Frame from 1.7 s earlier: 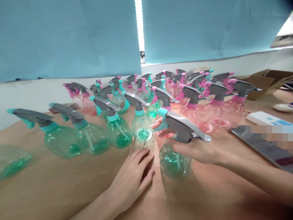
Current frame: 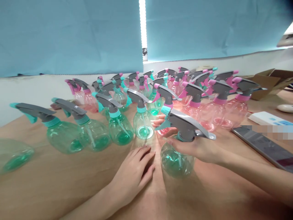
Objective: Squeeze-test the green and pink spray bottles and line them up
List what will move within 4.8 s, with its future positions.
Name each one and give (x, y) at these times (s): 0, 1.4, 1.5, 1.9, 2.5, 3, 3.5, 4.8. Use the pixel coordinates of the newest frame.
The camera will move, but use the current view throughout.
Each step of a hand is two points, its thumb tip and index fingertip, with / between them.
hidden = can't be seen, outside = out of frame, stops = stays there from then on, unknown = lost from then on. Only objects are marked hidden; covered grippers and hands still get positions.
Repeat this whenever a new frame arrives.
right hand: (167, 138)/(159, 133) (169, 142)/(171, 144) (170, 142)/(170, 143) (172, 143)/(168, 142) (169, 141)/(161, 140) (172, 142)/(165, 141) (170, 141)/(158, 129) (168, 140)/(155, 131)

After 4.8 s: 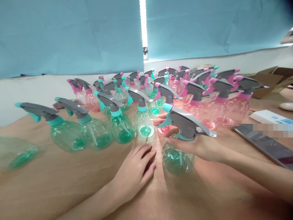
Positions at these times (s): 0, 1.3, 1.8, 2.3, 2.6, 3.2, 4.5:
right hand: (169, 138)/(156, 129) (173, 140)/(168, 136) (173, 140)/(160, 133) (169, 140)/(154, 116) (170, 136)/(155, 119) (169, 139)/(154, 118) (171, 137)/(157, 128)

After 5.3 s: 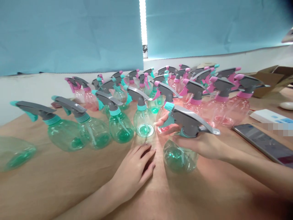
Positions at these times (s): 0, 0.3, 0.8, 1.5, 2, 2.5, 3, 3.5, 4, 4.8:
right hand: (173, 137)/(158, 124) (169, 135)/(156, 120) (167, 134)/(154, 118) (168, 134)/(155, 119) (168, 134)/(156, 116) (169, 135)/(159, 123) (172, 135)/(170, 132) (171, 135)/(158, 119) (169, 134)/(156, 113) (164, 133)/(166, 137)

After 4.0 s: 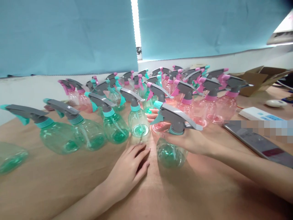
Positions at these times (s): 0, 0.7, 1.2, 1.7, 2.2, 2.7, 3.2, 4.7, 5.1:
green spray bottle with grey and teal trigger: (173, 141) (174, 142) (134, 178) outside (9, 171) (27, 154) (30, 150) (25, 143) (25, 143)
green spray bottle with grey and teal trigger: (55, 133) (55, 133) (55, 133) (55, 133) (55, 133) (55, 133) (58, 143) (89, 197) (154, 174)
left hand: (147, 161)/(152, 151) (148, 161)/(152, 150) (137, 207)/(131, 165) unknown
right hand: (160, 133)/(147, 114) (155, 132)/(157, 136) (97, 179)/(101, 155) unknown

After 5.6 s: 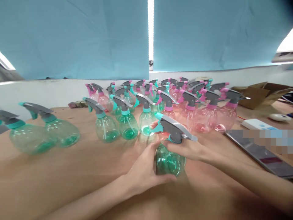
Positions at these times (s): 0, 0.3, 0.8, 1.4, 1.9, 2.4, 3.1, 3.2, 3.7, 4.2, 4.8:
green spray bottle with grey and teal trigger: (172, 152) (173, 147) (175, 143) stops
left hand: (175, 180)/(165, 141) (162, 171)/(160, 145) (159, 165)/(158, 148) stops
right hand: (166, 144)/(158, 130) (168, 139)/(163, 132) (170, 139)/(173, 135) (170, 139)/(176, 138) (166, 138)/(152, 123) (165, 136)/(154, 127) (167, 136)/(162, 136) (166, 136)/(161, 136) (166, 136)/(159, 132) (167, 136)/(153, 124) (168, 137)/(155, 127)

